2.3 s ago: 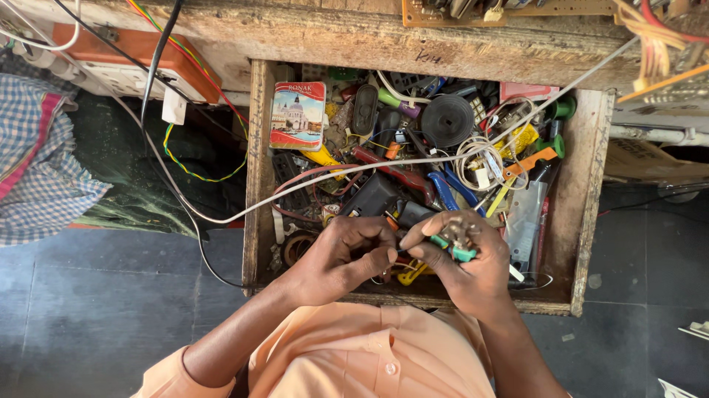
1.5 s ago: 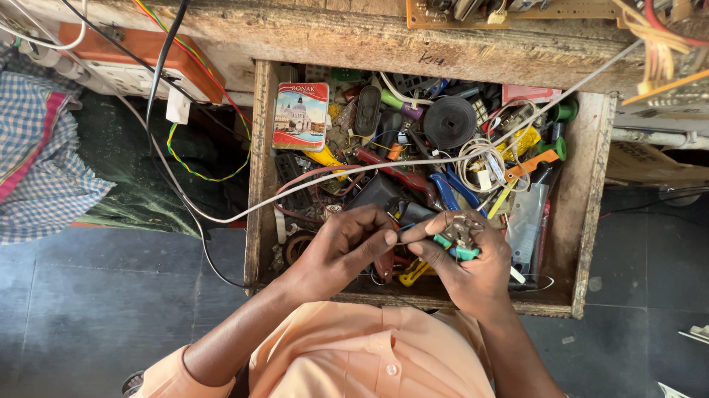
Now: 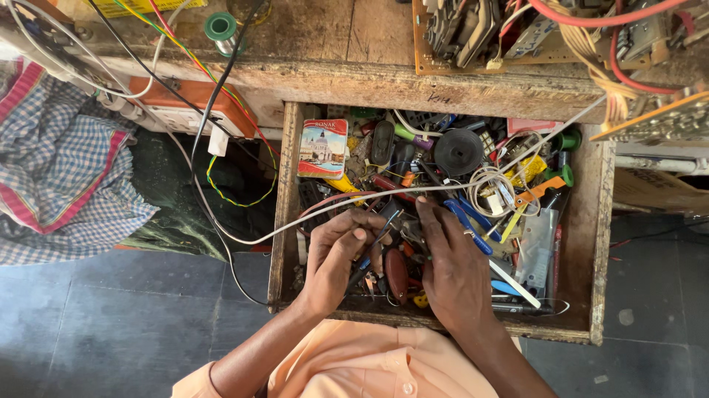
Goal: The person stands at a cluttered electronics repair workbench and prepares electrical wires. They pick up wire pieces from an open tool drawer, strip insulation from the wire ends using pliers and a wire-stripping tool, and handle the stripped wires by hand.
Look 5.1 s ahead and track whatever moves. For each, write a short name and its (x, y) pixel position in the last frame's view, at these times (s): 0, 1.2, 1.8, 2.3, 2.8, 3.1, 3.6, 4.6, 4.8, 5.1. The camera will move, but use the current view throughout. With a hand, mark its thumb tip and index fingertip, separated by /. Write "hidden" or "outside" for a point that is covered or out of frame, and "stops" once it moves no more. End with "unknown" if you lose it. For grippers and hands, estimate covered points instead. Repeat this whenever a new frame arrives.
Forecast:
left hand: (363, 232)/(384, 227) (392, 245)/(387, 233) (387, 243)/(382, 241) (384, 241)/(384, 241) (386, 243)/(384, 243) (385, 241)/(384, 239) (384, 242)/(381, 241) (384, 240)/(381, 241) (389, 245)/(383, 240) (417, 256)/(377, 261)
right hand: (439, 257)/(426, 199) (432, 257)/(426, 215) (432, 264)/(424, 226) (428, 262)/(419, 216) (435, 258)/(424, 210) (437, 263)/(426, 211) (435, 258)/(429, 217) (422, 262)/(424, 241) (421, 262)/(423, 238) (422, 264)/(420, 227)

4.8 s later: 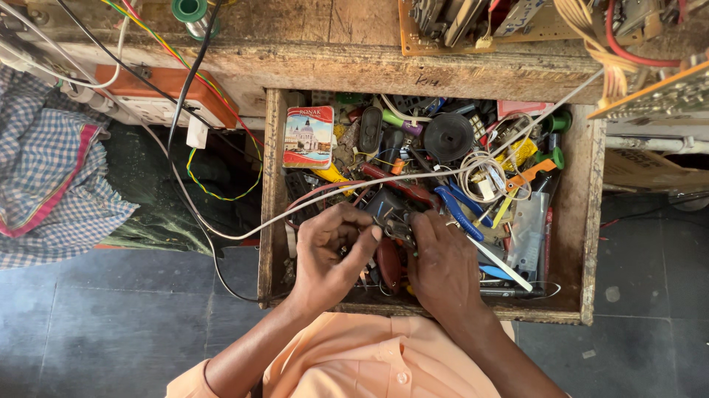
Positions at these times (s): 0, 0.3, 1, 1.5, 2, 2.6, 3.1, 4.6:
green-handled wire stripper: (400, 229) (398, 227) (400, 231) (403, 231) (431, 230) (441, 217) (433, 227) (401, 221)
left hand: (380, 234)/(374, 229) (409, 243)/(368, 250) (418, 243)/(378, 257) (419, 243)/(384, 257) (411, 238)/(377, 253) (387, 230)/(387, 254) (371, 212)/(378, 223) (378, 220)/(379, 219)
right hand: (414, 249)/(414, 225) (414, 251)/(411, 215) (413, 252)/(412, 217) (413, 252)/(413, 219) (417, 229)/(416, 220) (401, 222)/(397, 218) (411, 222)/(400, 203) (415, 236)/(412, 185)

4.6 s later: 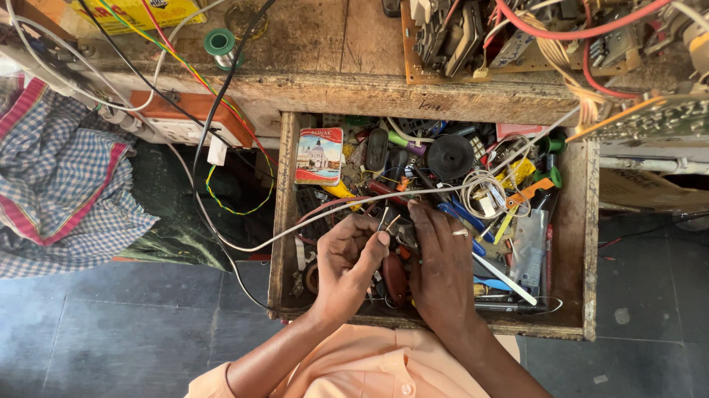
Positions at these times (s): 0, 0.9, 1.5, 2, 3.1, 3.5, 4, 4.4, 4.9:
right hand: (420, 252)/(416, 202) (421, 255)/(414, 215) (421, 248)/(415, 201) (420, 254)/(418, 218) (426, 254)/(418, 208) (424, 254)/(418, 213) (422, 260)/(415, 224) stops

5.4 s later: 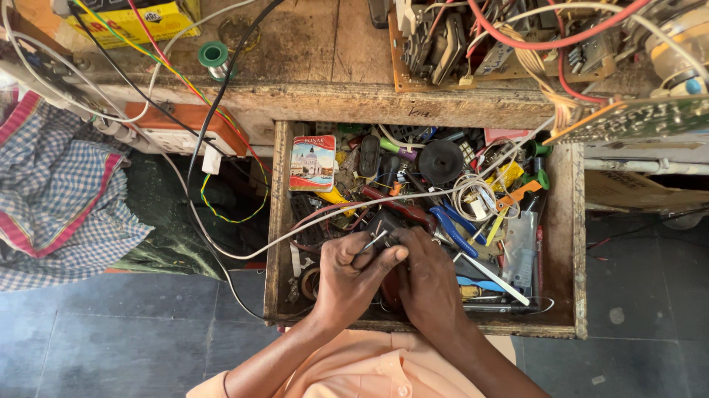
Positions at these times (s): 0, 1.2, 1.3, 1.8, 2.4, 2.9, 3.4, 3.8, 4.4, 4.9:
green-handled wire stripper: (394, 240) (393, 247) (394, 246) (431, 240) (434, 263) (497, 248) (502, 259) stops
black two-core cable: (229, 283) (231, 281) (231, 279) (232, 279) (236, 281) (232, 278) stops
left hand: (403, 251)/(363, 270) (401, 259)/(345, 280) (401, 260)/(343, 280) (381, 241)/(347, 268) (365, 240)/(356, 235) (360, 232)/(362, 230) (385, 251)/(384, 243) (381, 245)/(374, 241) (379, 242)/(373, 252) (382, 252)/(377, 250)
right hand: (402, 264)/(396, 233) (393, 271)/(396, 236) (392, 270)/(396, 236) (405, 239)/(396, 246) (417, 274)/(409, 271) (484, 255)/(505, 230) (405, 248)/(406, 211) (404, 249)/(406, 231) (406, 255)/(407, 234) (400, 258)/(400, 266)

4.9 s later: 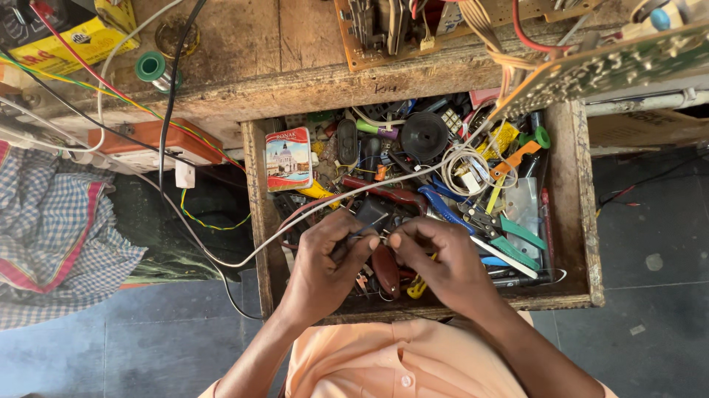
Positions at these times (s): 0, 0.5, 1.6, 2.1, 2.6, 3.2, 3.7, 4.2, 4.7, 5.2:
left hand: (372, 242)/(367, 241) (373, 237)/(367, 239) (376, 239)/(371, 238) (375, 237)/(370, 234) (377, 239)/(375, 236) (377, 245)/(375, 241) (375, 237)/(370, 234) (375, 239)/(372, 237) (384, 243)/(383, 238) (385, 245)/(384, 242)
right hand: (396, 244)/(398, 252) (395, 246)/(396, 226) (400, 244)/(400, 236) (401, 244)/(404, 230) (413, 226)/(407, 251) (401, 248)/(399, 242) (408, 237)/(407, 225) (402, 239)/(399, 231) (404, 241)/(404, 229) (407, 239)/(409, 230)

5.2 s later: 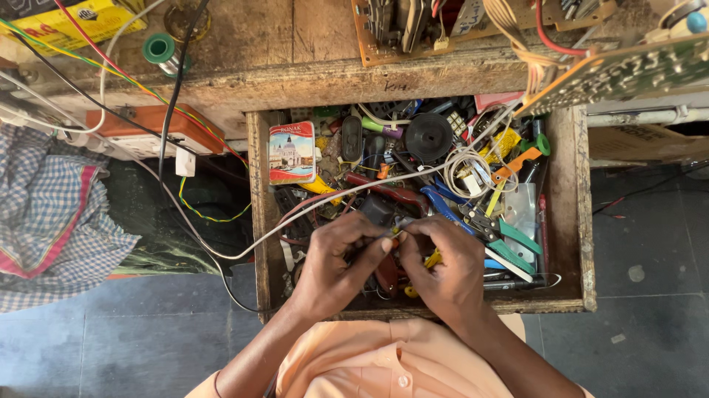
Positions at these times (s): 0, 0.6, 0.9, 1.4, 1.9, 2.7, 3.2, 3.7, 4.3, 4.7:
left hand: (385, 243)/(384, 240) (381, 243)/(384, 245) (385, 245)/(388, 249) (387, 249)/(392, 250) (385, 245)/(391, 247) (394, 252)/(393, 250) (389, 249)/(388, 261) (387, 256)/(389, 267) (382, 258)/(390, 242) (384, 273)/(395, 244)
right hand: (407, 238)/(409, 229) (410, 247)/(402, 233) (409, 251)/(403, 238) (405, 247)/(403, 241) (410, 245)/(405, 234) (406, 247)/(404, 242) (413, 241)/(410, 226) (413, 252)/(408, 241) (410, 247)/(411, 238) (426, 244)/(428, 264)

